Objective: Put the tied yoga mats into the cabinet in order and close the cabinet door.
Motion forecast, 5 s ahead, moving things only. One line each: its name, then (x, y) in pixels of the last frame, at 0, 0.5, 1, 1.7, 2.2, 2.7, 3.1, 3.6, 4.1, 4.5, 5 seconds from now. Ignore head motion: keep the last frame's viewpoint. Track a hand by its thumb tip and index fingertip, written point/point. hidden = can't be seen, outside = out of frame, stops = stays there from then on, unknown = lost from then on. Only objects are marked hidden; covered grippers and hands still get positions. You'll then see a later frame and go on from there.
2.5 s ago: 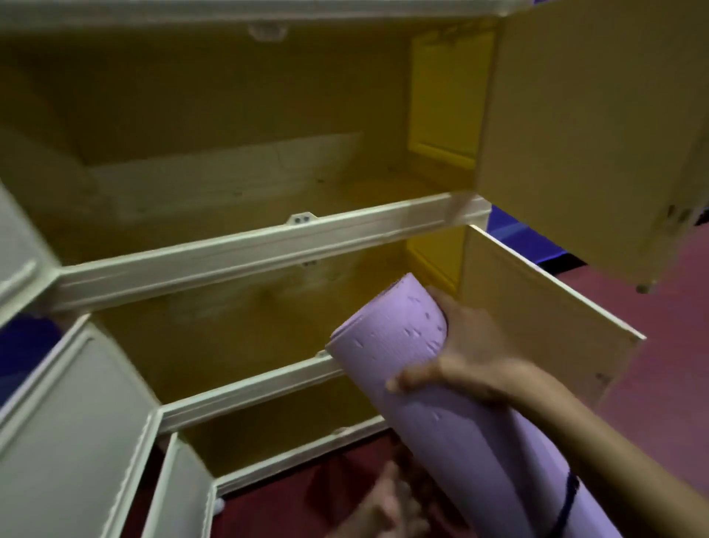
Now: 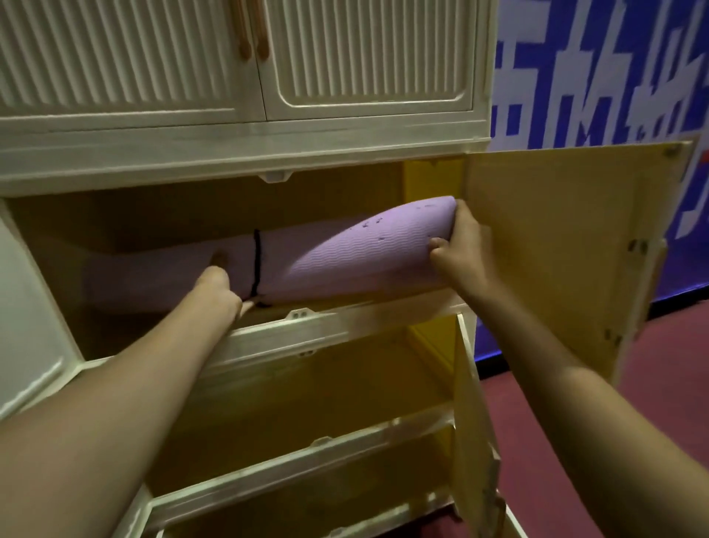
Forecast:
scuffed purple rolled yoga mat: (277, 262) (293, 269) (277, 284) (251, 295) (251, 295) hidden hidden hidden hidden hidden hidden
purple rolled yoga mat: hidden hidden hidden hidden hidden hidden outside outside outside outside (345, 537)
cream ribbed cabinet door: (28, 322) (28, 322) (28, 322) outside (128, 289) (182, 264) (192, 277) stops
cream ribbed cabinet door: (576, 250) (576, 250) (576, 250) (472, 243) (407, 239) (390, 231) (380, 241) stops
right hand: (434, 243)/(443, 214) (429, 253)/(435, 233) (609, 254)/outside unknown

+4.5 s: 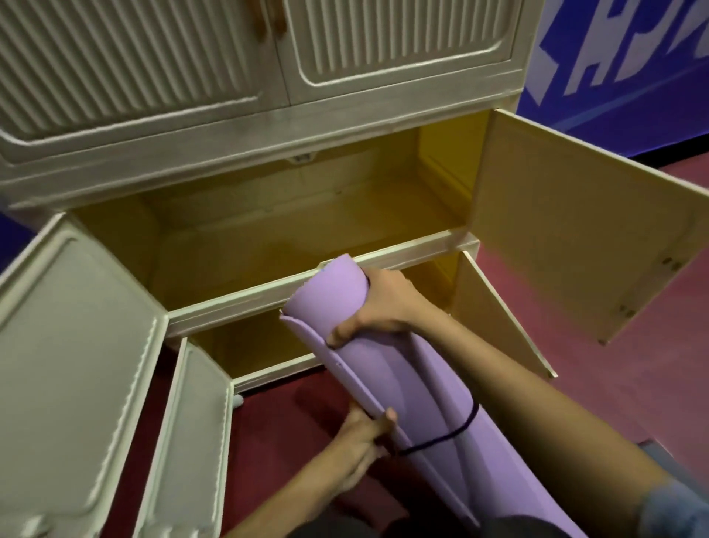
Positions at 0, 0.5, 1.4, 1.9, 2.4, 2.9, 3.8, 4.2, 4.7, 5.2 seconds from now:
purple rolled yoga mat: (427, 410) (358, 322) (291, 206) (296, 204) (290, 222) (293, 223) (287, 231) (287, 231) (287, 231) hidden
cream ribbed cabinet door: (72, 383) (72, 383) (72, 383) (72, 383) (72, 383) (72, 383) (72, 383) (72, 383) (118, 349) (229, 250)
cream ribbed cabinet door: (582, 222) (582, 222) (582, 222) (582, 222) (582, 222) (582, 222) (440, 195) (374, 226) (415, 207) (410, 189)
left hand: (408, 411)/(386, 385) (313, 288)/(320, 310) (244, 202)/(261, 229) (254, 218)/(271, 228) (274, 238)/(282, 246) (325, 229)/(317, 242) (326, 308)/(324, 304) (212, 458)/(208, 457) (152, 402)/(121, 421) (292, 229)/(311, 229)
right hand: (325, 338)/(348, 284) (343, 367)/(352, 242) (351, 227)/(358, 190) (388, 195)/(412, 216) (369, 217)/(389, 214) (515, 260)/(564, 247) (352, 295)/(379, 276) (314, 292)/(361, 247) (344, 250)/(362, 258) (348, 214)/(327, 237)

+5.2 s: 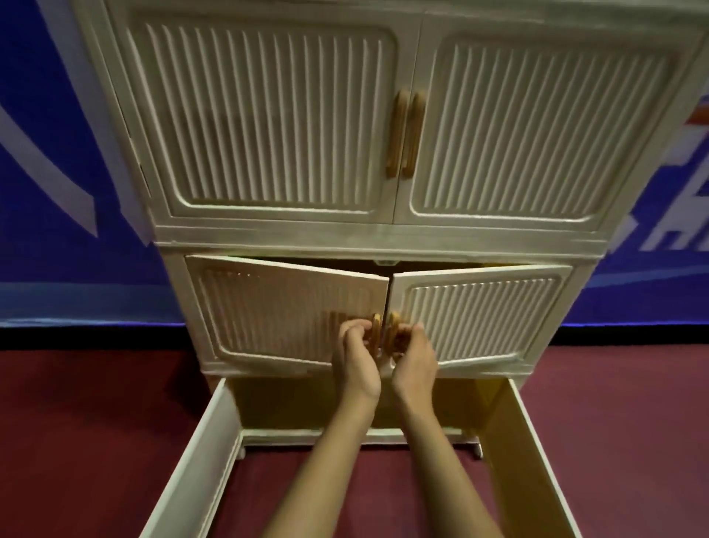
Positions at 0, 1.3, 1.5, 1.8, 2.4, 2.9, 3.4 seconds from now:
gray rolled yoga mat: hidden outside outside outside outside outside (391, 502)
cream ribbed cabinet door: (294, 314) (282, 290) stops
left hand: (360, 322)/(376, 325) outside outside outside (313, 510)/(316, 518) outside outside/(391, 526)
right hand: (412, 322)/(387, 335) outside outside outside outside/(422, 491) outside/(400, 489) (377, 506)/(391, 430)

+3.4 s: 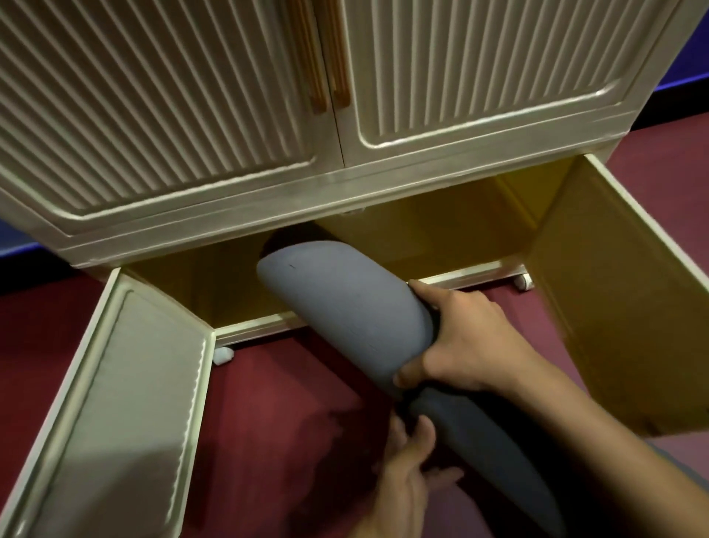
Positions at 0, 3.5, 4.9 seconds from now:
gray rolled yoga mat: (419, 375) (362, 243) (362, 259)
cream ribbed cabinet door: (116, 410) (116, 410) (97, 447)
cream ribbed cabinet door: (620, 300) (620, 300) (545, 234)
left hand: (444, 426)/(425, 397) (365, 293)/(344, 223) (165, 522)/(131, 517)
right hand: (397, 389)/(402, 280) (409, 271)/(425, 305) (463, 381)/(479, 374)

